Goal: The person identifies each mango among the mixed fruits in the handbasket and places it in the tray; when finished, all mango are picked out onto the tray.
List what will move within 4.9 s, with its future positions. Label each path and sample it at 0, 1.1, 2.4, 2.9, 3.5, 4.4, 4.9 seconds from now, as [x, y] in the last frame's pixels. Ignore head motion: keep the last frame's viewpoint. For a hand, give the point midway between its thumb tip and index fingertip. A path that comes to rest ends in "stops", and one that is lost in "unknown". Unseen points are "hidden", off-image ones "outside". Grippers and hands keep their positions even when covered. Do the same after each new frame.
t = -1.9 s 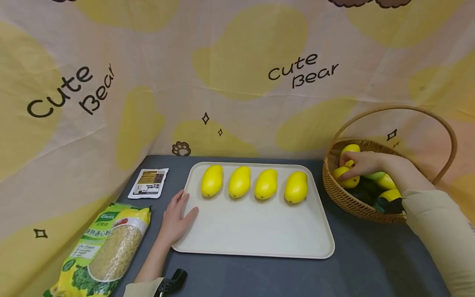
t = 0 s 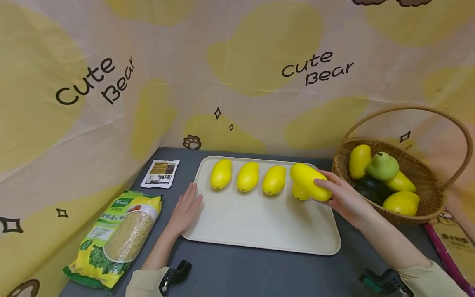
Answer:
yellow mango: [311, 182] [221, 209] [212, 218] stops
right hand: [313, 175] [215, 203] [208, 216] [209, 214] [211, 211] [235, 210] [285, 199]

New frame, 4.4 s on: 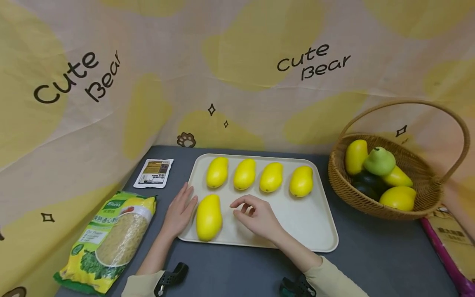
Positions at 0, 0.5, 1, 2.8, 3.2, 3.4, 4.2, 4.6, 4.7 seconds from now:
yellow mango: [356, 157] [356, 157] [356, 157] hidden hidden [352, 157] [364, 145] [363, 149] [360, 150]
right hand: [231, 210] [281, 198] [344, 176] unknown

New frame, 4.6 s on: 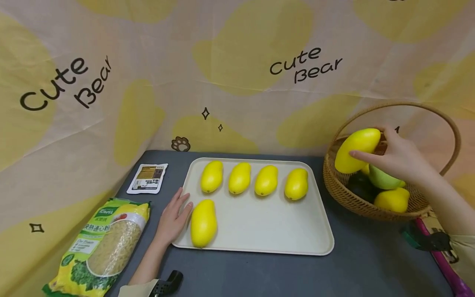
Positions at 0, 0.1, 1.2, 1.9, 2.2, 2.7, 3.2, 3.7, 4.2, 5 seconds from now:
yellow mango: [356, 150] [353, 151] [257, 212] [240, 221] [238, 222] stops
right hand: [361, 140] [357, 143] [251, 198] [233, 205] [231, 206] [228, 206] [230, 206] [232, 206] [247, 204] [346, 168]

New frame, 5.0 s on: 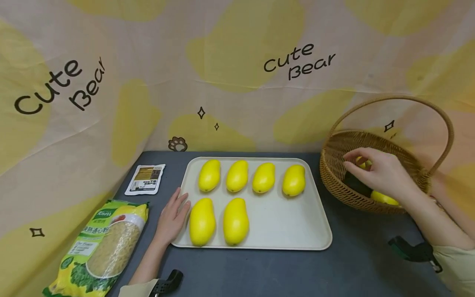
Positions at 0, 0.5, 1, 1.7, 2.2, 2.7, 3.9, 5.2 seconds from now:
green pear: [380, 168] [379, 167] [346, 158] [337, 164] stops
right hand: [341, 163] [369, 158] [345, 151] [370, 158] unknown

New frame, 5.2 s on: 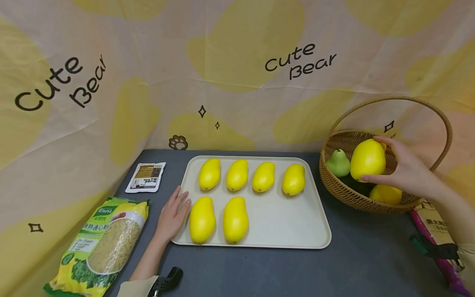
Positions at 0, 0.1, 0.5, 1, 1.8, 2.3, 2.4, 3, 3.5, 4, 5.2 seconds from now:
yellow mango: [367, 161] [364, 163] [334, 175] [292, 206] [271, 222] [269, 223] stops
right hand: [368, 157] [364, 159] [334, 172] [291, 201] [268, 218] [265, 219] [265, 220] [266, 218] [277, 211] [309, 190] unknown

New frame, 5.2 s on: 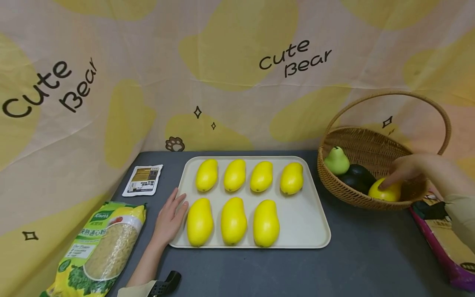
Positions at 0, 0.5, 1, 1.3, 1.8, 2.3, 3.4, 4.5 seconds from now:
yellow mango: hidden hidden hidden [383, 183] [377, 171] [366, 166] [320, 192] [298, 223]

